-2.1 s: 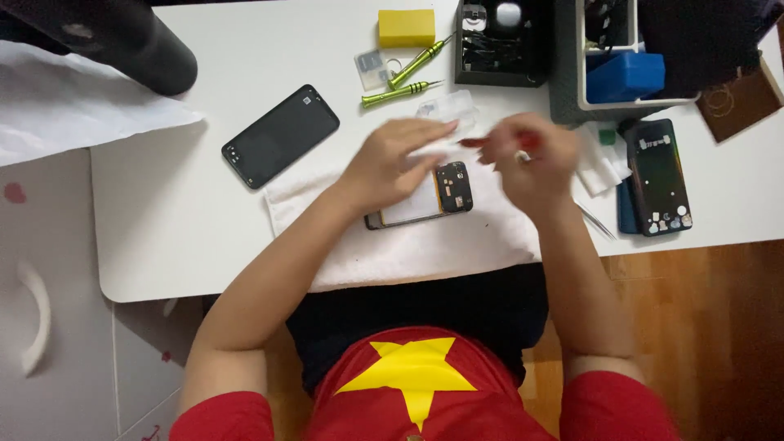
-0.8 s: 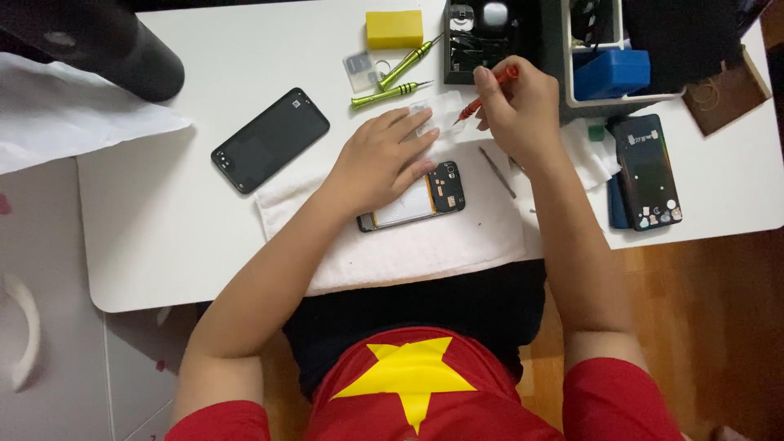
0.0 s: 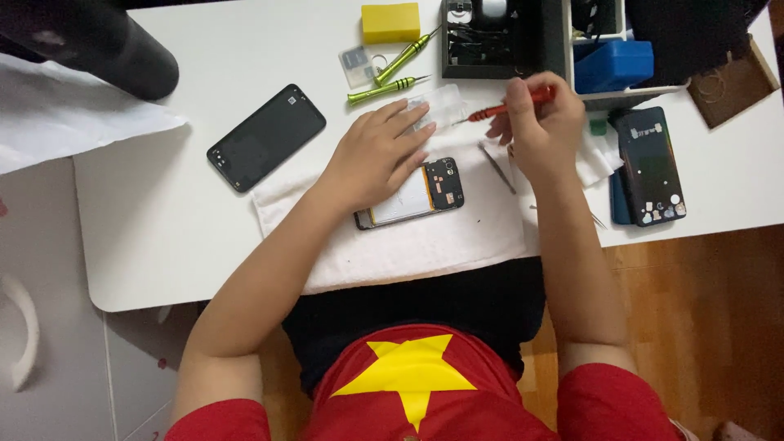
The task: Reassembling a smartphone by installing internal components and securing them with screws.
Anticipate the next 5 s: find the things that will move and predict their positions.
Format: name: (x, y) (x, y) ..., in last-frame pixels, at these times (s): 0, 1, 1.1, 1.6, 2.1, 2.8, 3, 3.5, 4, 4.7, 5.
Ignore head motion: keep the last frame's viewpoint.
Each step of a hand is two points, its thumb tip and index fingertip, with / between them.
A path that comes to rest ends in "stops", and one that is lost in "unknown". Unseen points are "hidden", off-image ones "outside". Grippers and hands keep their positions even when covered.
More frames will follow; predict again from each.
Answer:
red precision screwdriver: (502, 108) (500, 183) (501, 183) (499, 183) (499, 185) (487, 189) stops
left hand: (424, 155)/(433, 129) (442, 179)/(442, 172) (444, 181)/(443, 174) (447, 185)/(447, 178) (443, 187)/(444, 163) (421, 172)/(430, 170) (422, 171)/(430, 170) (423, 172)/(431, 172) stops
right hand: (511, 84)/(513, 96) (534, 180)/(509, 177) (535, 181)/(510, 177) (533, 180)/(508, 178) (534, 179)/(512, 179) (497, 177)/(492, 186) stops

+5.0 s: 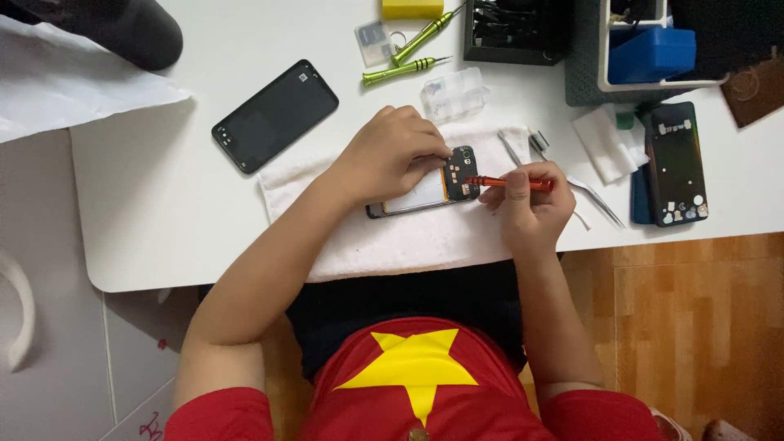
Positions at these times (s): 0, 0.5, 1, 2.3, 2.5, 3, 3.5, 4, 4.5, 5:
red precision screwdriver: (502, 183) (502, 183) (502, 184) (503, 184) (502, 184) (501, 184) (492, 173) (464, 159) (457, 159) (473, 169)
left hand: (445, 164)/(448, 161) (444, 165)/(447, 162) (444, 165)/(448, 161) (443, 167)/(447, 161) (441, 167)/(447, 160) (443, 167)/(447, 160) (473, 201)/(471, 180) (468, 187)/(477, 164) (464, 176)/(459, 174) (462, 176)/(454, 174)
right hand: (516, 171)/(507, 180) (516, 173)/(507, 180) (513, 175)/(508, 183) (516, 174)/(509, 181) (513, 173)/(506, 181) (511, 176)/(506, 183) (451, 170)/(494, 175) (456, 153)/(476, 158) (454, 157)/(480, 167) (458, 146)/(485, 164)

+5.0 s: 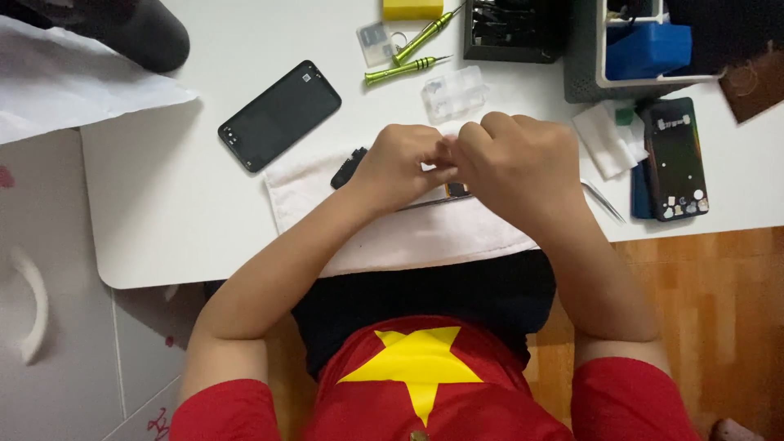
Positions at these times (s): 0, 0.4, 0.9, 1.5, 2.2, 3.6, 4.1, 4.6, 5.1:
red precision screwdriver: (473, 164) (484, 171) (496, 178) (500, 182) (498, 181) (500, 193) stops
small black speaker module: (349, 168) (349, 168) (353, 167) (357, 166) (374, 190) stops
left hand: (463, 171)/(454, 170) (457, 166)/(470, 155) (353, 185)/(343, 165) (356, 180)/(353, 172) (382, 198)/(374, 174) (387, 212)/(382, 167) (386, 214)/(381, 167) (386, 210)/(384, 171) (384, 207)/(384, 169)
right hand: (457, 142)/(485, 159) (477, 158)/(490, 167) (504, 197)/(499, 192) (507, 197)/(508, 187) (488, 202)/(487, 188) (426, 214)/(411, 203) (399, 203)/(401, 203) (400, 209)/(405, 216) (403, 227)/(391, 212)

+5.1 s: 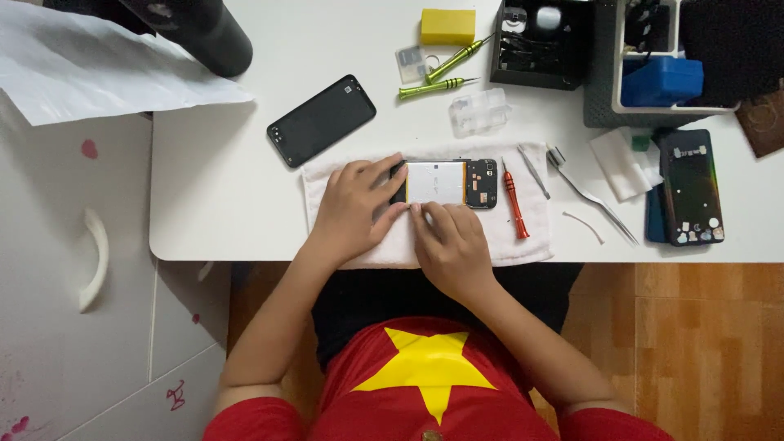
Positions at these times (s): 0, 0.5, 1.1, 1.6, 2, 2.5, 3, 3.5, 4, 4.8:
left hand: (405, 204)/(408, 171) (406, 206)/(407, 172) (403, 206)/(404, 176) (400, 196)/(406, 176) (399, 195)/(405, 179) (401, 192)/(400, 159) (400, 194)/(399, 169) (403, 208)/(404, 171) (407, 207)/(404, 171) (287, 153)/(312, 119)
right hand: (421, 225)/(411, 210) (418, 231)/(408, 211) (422, 230)/(415, 207) (422, 230)/(417, 206) (422, 229)/(416, 206) (421, 228)/(414, 206) (421, 228)/(412, 207) (420, 229)/(409, 208) (422, 227)/(406, 206) (446, 224)/(428, 216)

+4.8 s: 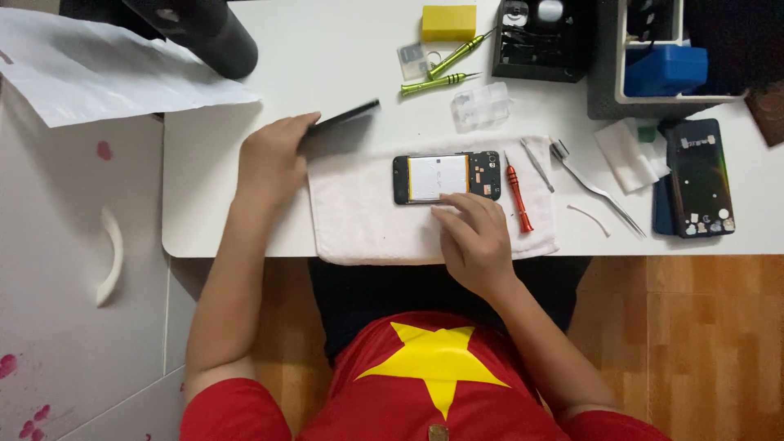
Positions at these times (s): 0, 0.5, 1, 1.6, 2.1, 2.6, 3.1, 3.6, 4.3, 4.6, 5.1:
black phone back cover: (333, 127) (404, 139) (412, 240) (444, 178) (442, 176) (442, 166) (441, 160) (428, 178) (414, 199) (435, 212) (438, 218)
smartphone body with white battery: (446, 178) (446, 178) (446, 178) (446, 178) (445, 178) (443, 169) (442, 168) (429, 183) (418, 203) (435, 223) (438, 229)
left hand: (292, 151)/(316, 118) (361, 161)/(377, 159) (401, 273)/(402, 239) (417, 207)/(427, 167) (420, 203)/(421, 176) (421, 189)/(434, 166) (408, 170)/(415, 158) (414, 186)/(419, 177) (396, 199)/(396, 183) (437, 229)/(435, 215) (451, 235)/(448, 220)
right hand: (449, 219)/(430, 211) (464, 211)/(490, 161) (441, 279)/(443, 214) (481, 209)/(467, 149) (476, 201)/(462, 170) (480, 184)/(461, 161) (474, 173)/(466, 158) (457, 176)/(448, 166) (450, 194)/(440, 190) (440, 231)/(445, 216) (454, 228)/(461, 230)

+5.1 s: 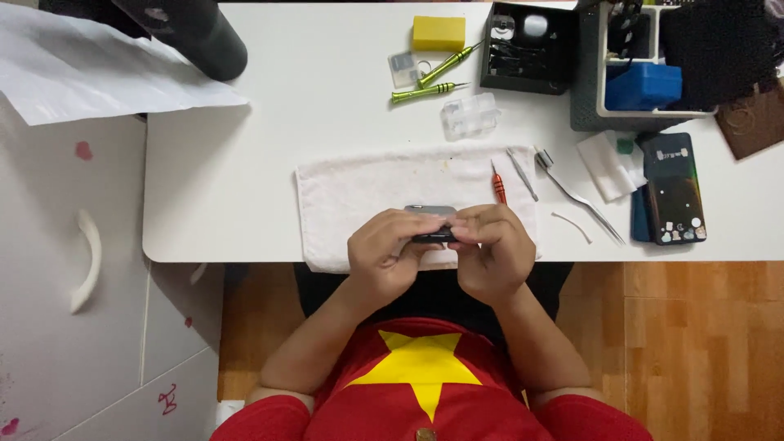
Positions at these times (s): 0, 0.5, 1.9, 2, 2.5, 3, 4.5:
black phone back cover: (431, 222) (439, 221) (459, 217) (454, 217) (440, 215) (432, 198) (416, 236)
smartphone body with white battery: (431, 233) (440, 230) (469, 226) (462, 228) (440, 216) (432, 201) (416, 238)
left hand: (444, 239)/(441, 223) (448, 239)/(443, 217) (464, 227)/(472, 209) (466, 231)/(469, 212) (422, 212)/(425, 206) (400, 202)/(363, 181) (416, 239)/(413, 230)
right hand: (447, 231)/(453, 233) (454, 229)/(453, 221) (477, 226)/(482, 211) (468, 225)/(475, 217) (449, 232)/(477, 172) (466, 211)/(472, 203) (419, 238)/(429, 219)

